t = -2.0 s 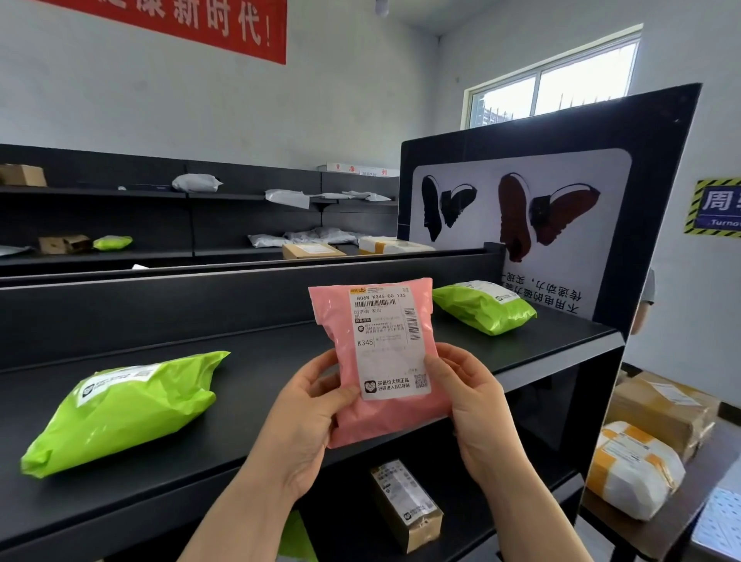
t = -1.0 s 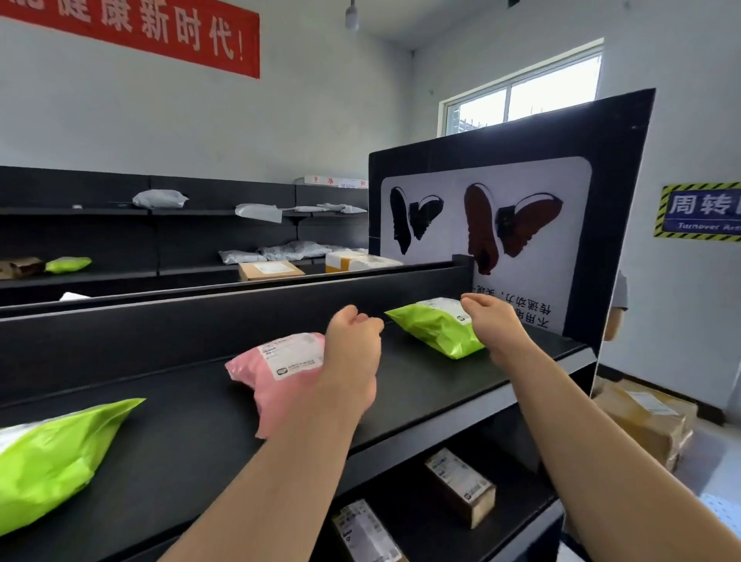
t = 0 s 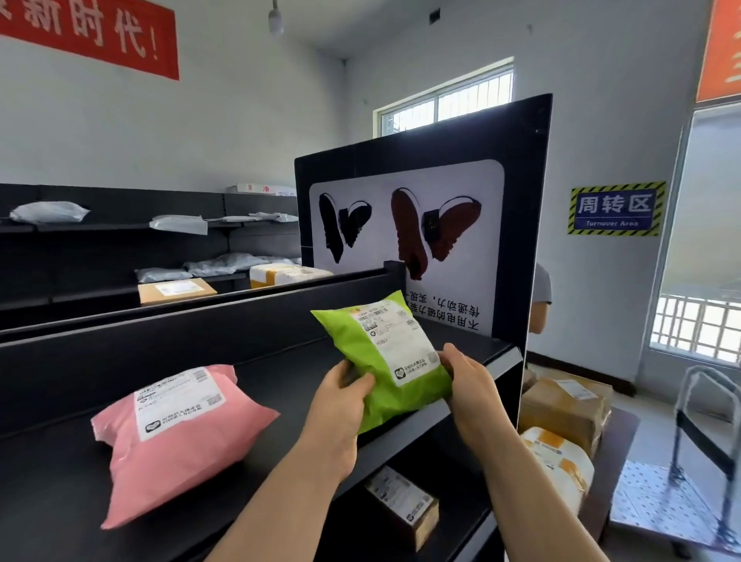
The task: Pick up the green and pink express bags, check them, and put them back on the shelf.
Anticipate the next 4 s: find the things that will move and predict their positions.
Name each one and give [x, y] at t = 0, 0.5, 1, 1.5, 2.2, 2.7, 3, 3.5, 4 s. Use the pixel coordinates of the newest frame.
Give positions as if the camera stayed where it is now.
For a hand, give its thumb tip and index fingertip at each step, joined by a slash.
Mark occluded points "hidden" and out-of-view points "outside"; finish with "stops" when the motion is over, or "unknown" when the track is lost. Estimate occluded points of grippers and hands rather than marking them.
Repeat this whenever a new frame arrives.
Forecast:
green express bag: [388, 359] [405, 373] [404, 350] [388, 344] [387, 346] [387, 346] hidden hidden hidden
left hand: [374, 377]/[375, 358] [385, 417]/[377, 377] [391, 377]/[395, 353] [379, 366]/[379, 350] [376, 343]/[344, 320] outside unknown
right hand: [441, 345]/[420, 366] [453, 385]/[444, 396] [447, 356]/[441, 362] [429, 338]/[406, 331] [414, 342]/[410, 320] outside unknown

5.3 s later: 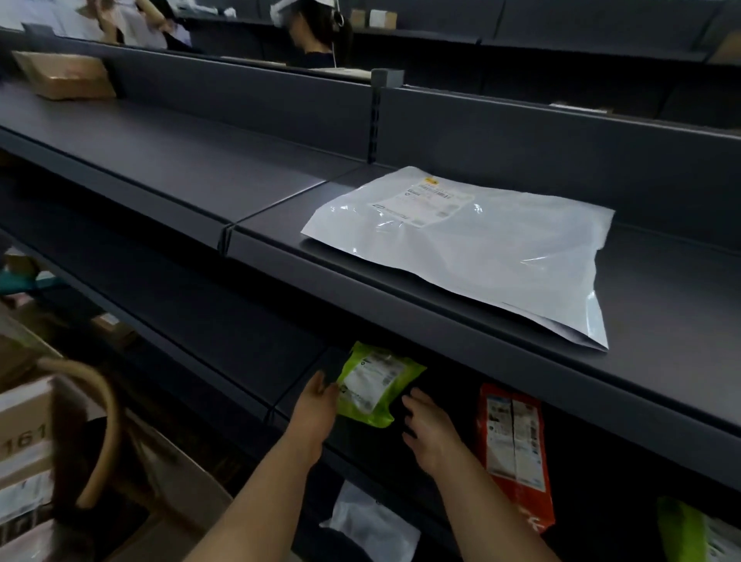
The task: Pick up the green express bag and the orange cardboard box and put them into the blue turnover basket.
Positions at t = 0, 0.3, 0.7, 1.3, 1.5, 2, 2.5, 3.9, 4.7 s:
small green express bag: [374, 382] [373, 387] [353, 413] [340, 424] [346, 420] [358, 385] stops
orange cardboard box: [515, 454] [515, 454] [515, 454] [515, 454] [515, 454] [515, 454] [515, 454] [524, 556] outside
left hand: [333, 383]/[319, 368] [343, 374]/[351, 380] [316, 407]/[330, 400] [292, 433]/[312, 412] [303, 427]/[320, 408] [331, 388]/[345, 373] [358, 367]/[349, 335] outside outside
right hand: [401, 397]/[408, 387] [382, 392]/[380, 387] [355, 422]/[353, 426] [335, 454]/[341, 456] [345, 445]/[350, 446] [361, 404]/[368, 396] [457, 426]/[470, 408] outside outside

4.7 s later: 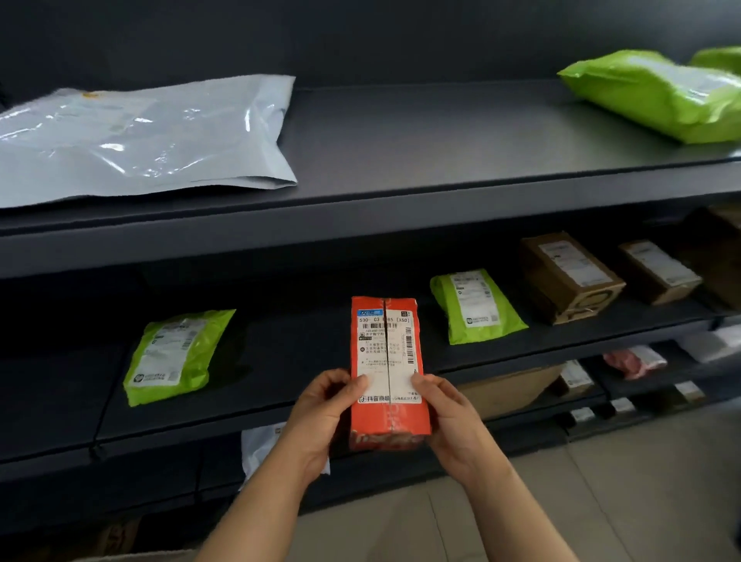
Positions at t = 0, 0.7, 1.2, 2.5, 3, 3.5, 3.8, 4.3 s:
orange cardboard box: [388, 371] outside outside outside outside outside outside outside
left hand: [371, 382]/[361, 384] outside/[726, 434] outside outside outside outside outside outside
right hand: [408, 382]/[405, 385] outside outside outside outside outside outside outside

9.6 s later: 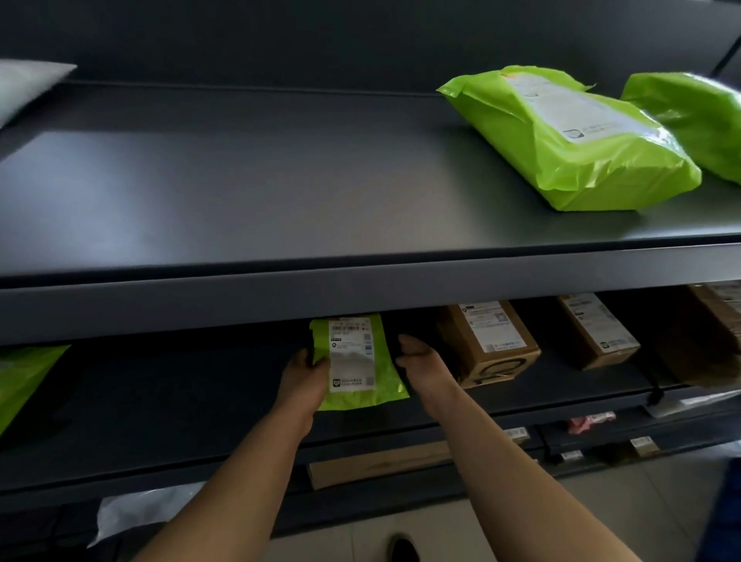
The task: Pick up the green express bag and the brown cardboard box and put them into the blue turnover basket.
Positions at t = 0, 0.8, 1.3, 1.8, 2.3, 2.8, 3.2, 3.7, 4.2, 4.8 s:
brown cardboard box marked 10: [489, 341] [491, 343] [528, 384] [542, 398] [544, 383] [717, 431] outside outside outside outside
left hand: [329, 357]/[325, 354] [473, 328]/[465, 333] [512, 401]/[499, 400] [525, 416]/[505, 414] [514, 387]/[506, 380] [675, 409]/[640, 387] outside outside outside outside
right hand: [397, 365]/[397, 338] [527, 334]/[516, 333] [569, 383]/[575, 387] [584, 400]/[588, 401] [585, 388]/[572, 381] outside outside outside outside outside

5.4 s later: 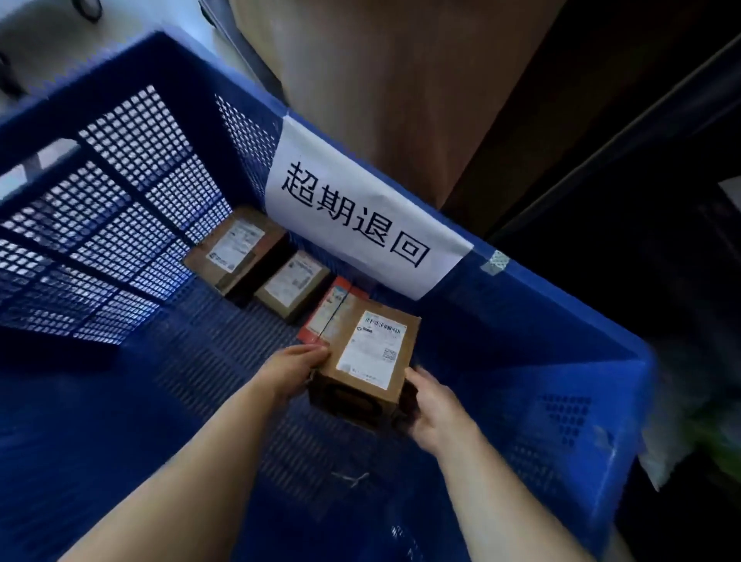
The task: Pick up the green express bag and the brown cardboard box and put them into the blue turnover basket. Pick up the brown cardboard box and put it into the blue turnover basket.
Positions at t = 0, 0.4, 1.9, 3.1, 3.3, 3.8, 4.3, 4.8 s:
brown cardboard box marked 10: [367, 362] [375, 352] [347, 394] hidden hidden hidden hidden hidden
left hand: [329, 348]/[329, 348] [343, 354]/[348, 348] [226, 328]/[244, 309] unknown
right hand: [394, 366]/[398, 361] [391, 362]/[392, 356] [318, 327]/[295, 322] unknown

